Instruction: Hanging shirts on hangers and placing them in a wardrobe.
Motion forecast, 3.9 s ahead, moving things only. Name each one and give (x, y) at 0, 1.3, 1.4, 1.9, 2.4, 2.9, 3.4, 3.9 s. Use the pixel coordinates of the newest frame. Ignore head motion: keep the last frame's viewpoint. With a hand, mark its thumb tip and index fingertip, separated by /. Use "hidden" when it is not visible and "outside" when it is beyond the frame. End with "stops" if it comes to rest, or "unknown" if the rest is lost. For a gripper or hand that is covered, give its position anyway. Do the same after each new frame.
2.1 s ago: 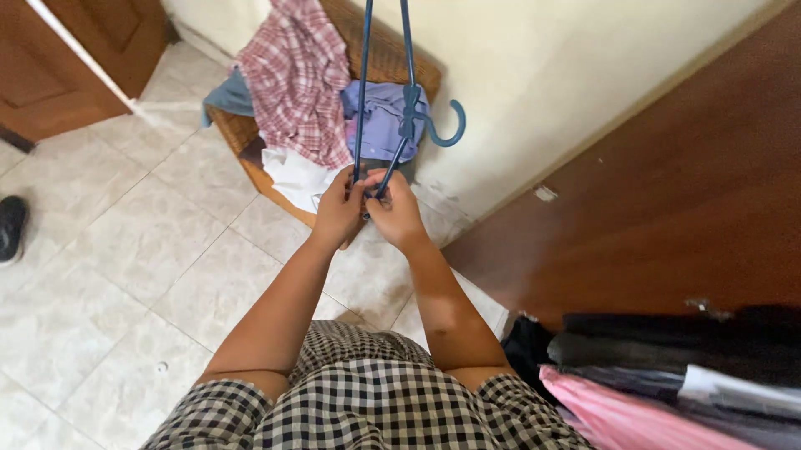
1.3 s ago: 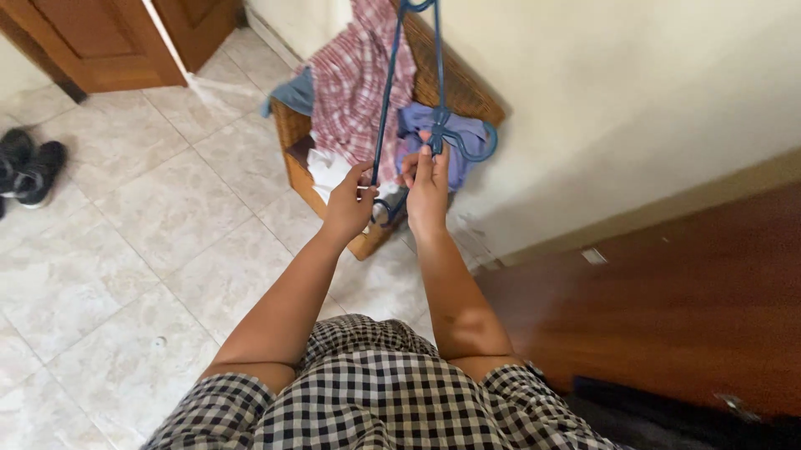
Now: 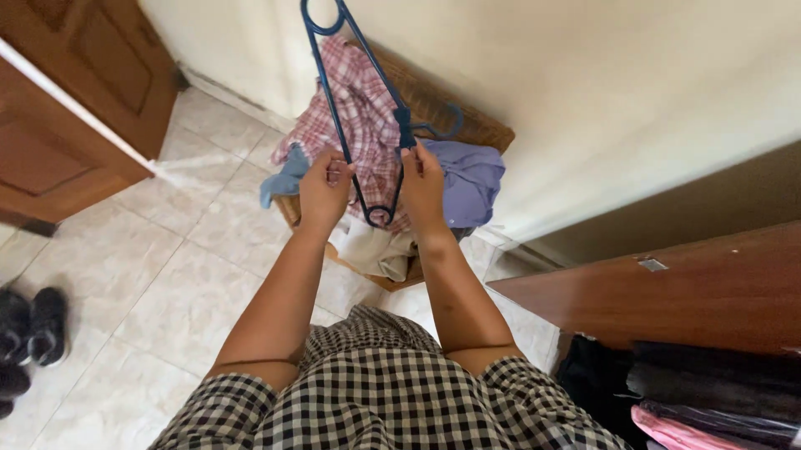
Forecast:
blue plastic hanger: (369, 125) (432, 115) (437, 119) (440, 132) (435, 127) (427, 137) (426, 130) (433, 120)
left hand: (353, 169)/(344, 162) (404, 161)/(410, 139) (405, 162)/(411, 141) (413, 167)/(416, 133) (414, 165)/(412, 127) (409, 166)/(406, 137) (396, 152)/(400, 135) (328, 130)/(322, 110)
right hand: (404, 150)/(406, 139) (444, 172)/(448, 176) (443, 173)/(453, 176) (435, 177)/(449, 179) (431, 170)/(445, 171) (427, 188)/(430, 195) (408, 167)/(410, 165) (335, 126)/(352, 109)

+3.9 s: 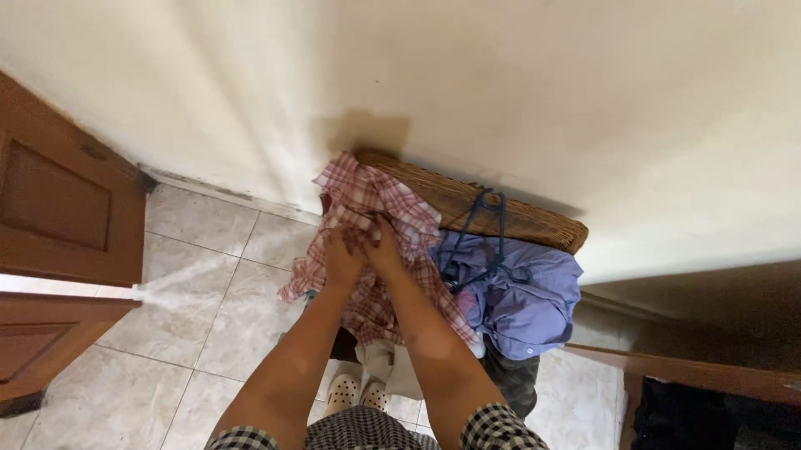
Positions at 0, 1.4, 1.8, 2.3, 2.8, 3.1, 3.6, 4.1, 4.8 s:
pink plaid shirt: (370, 250) (475, 314) (481, 346) (508, 408) (510, 433) (506, 439) (461, 409) (456, 401) (449, 375)
left hand: (354, 245)/(345, 223) (460, 279)/(463, 252) (511, 320)/(534, 293) (539, 346)/(540, 326) (518, 336)/(520, 317) (516, 348)/(525, 334) (481, 320)/(470, 312) (478, 315)/(485, 300) (472, 284)/(475, 282)
right hand: (361, 236)/(378, 211) (531, 274)/(505, 274) (535, 298)/(513, 281) (543, 315)/(524, 326) (529, 345)/(533, 330) (521, 339)/(522, 330) (493, 318)/(493, 310) (500, 312)/(504, 305) (482, 303)/(480, 298)

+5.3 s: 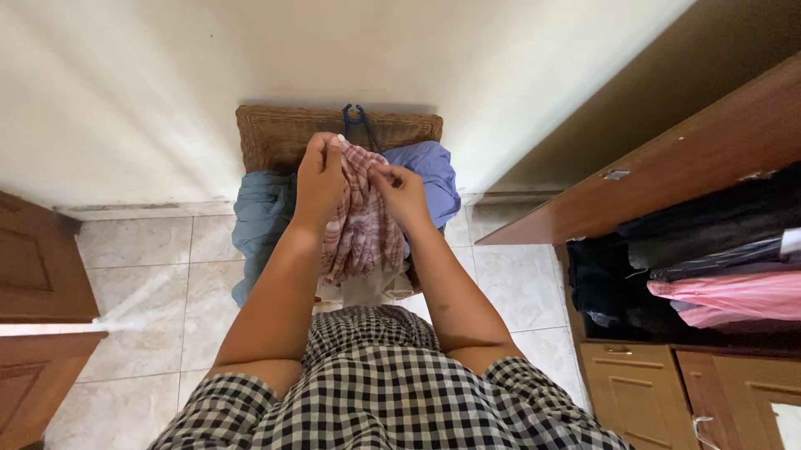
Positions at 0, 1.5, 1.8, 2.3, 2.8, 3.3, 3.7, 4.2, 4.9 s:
pink plaid shirt: (359, 216) (357, 238) (348, 240) (345, 227) (350, 223) (359, 229) (359, 231) stops
left hand: (335, 139)/(342, 145) (341, 166)/(341, 168) (325, 168)/(334, 164) (307, 147)/(321, 148) (315, 144)/(329, 146) (364, 168)/(354, 167) (353, 164)/(353, 162) (323, 150)/(333, 163) (358, 168)/(339, 169)
right hand: (372, 173)/(372, 173) (356, 163)/(357, 162) (361, 157)/(357, 160) (356, 181)/(363, 183) (369, 168)/(368, 171) (375, 164)/(371, 166) (367, 166)/(366, 170) stops

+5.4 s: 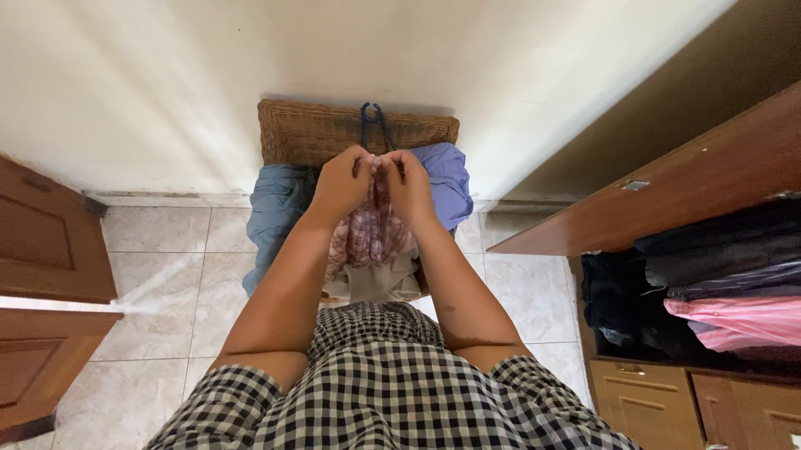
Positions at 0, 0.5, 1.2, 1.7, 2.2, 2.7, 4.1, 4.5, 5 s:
pink plaid shirt: (370, 222) (373, 220) (373, 223) (377, 221) (373, 223) (372, 219) (337, 235) (344, 235) (353, 237)
left hand: (372, 159)/(369, 164) (361, 148)/(359, 162) (375, 141)/(365, 141) (367, 177)/(340, 160) (378, 156)/(390, 115) (344, 155)/(353, 130) (343, 185)/(346, 180) (343, 183)/(344, 173) (331, 185)/(326, 178)
right hand: (386, 160)/(385, 161) (402, 153)/(398, 154) (379, 175)/(372, 164) (401, 163)/(391, 161) (378, 182)/(377, 161) (391, 176)/(376, 167) (352, 193)/(354, 194) (356, 188)/(361, 190) (396, 170)/(396, 177)

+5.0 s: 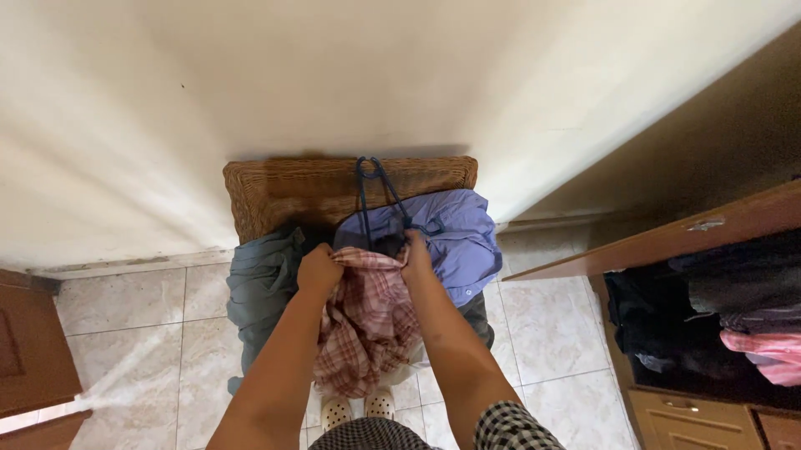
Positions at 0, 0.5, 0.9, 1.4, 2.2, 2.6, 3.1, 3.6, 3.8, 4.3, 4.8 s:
blue plastic hanger: (386, 225) (368, 227) (377, 238) (435, 228) (389, 345) (377, 354) (357, 321) (442, 343) (459, 355) (467, 291) (516, 318)
pink plaid shirt: (365, 318) (366, 332) (368, 348) (368, 310) (344, 341) (337, 351) (351, 310) (407, 348) (413, 353) (421, 323) (425, 319)
left hand: (336, 263)/(329, 254) (360, 270)/(353, 260) (381, 247)/(384, 243) (328, 234)/(327, 243) (392, 268)/(384, 253) (373, 276)/(358, 262) (344, 263)/(336, 247) (410, 261)/(375, 257) (434, 272)/(410, 255) (381, 250)/(368, 243) (328, 239)/(343, 223)
right hand: (407, 230)/(406, 235) (394, 232)/(391, 240) (374, 258)/(381, 234) (442, 230)/(446, 220) (401, 270)/(395, 259) (444, 238)/(426, 242) (451, 245)/(454, 245) (440, 260)/(473, 253) (440, 276)/(451, 258) (482, 245)/(484, 233) (510, 252)/(510, 240)

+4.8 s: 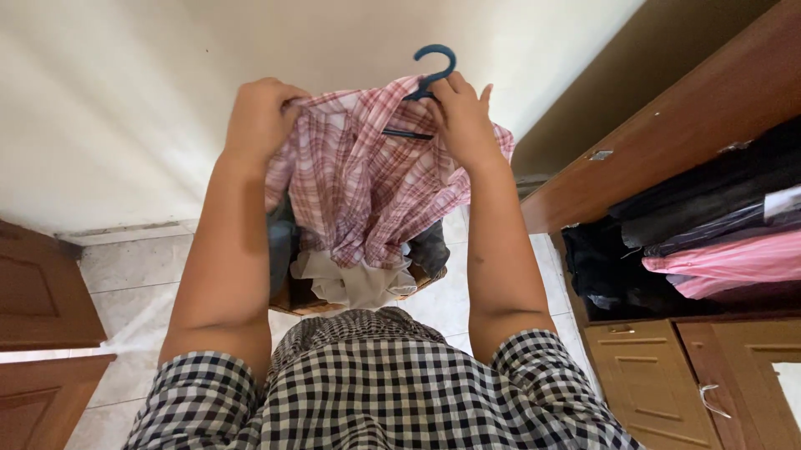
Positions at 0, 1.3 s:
left hand: (294, 106)/(304, 93) (378, 109)/(366, 91)
right hand: (427, 101)/(427, 93) (432, 114)/(455, 87)

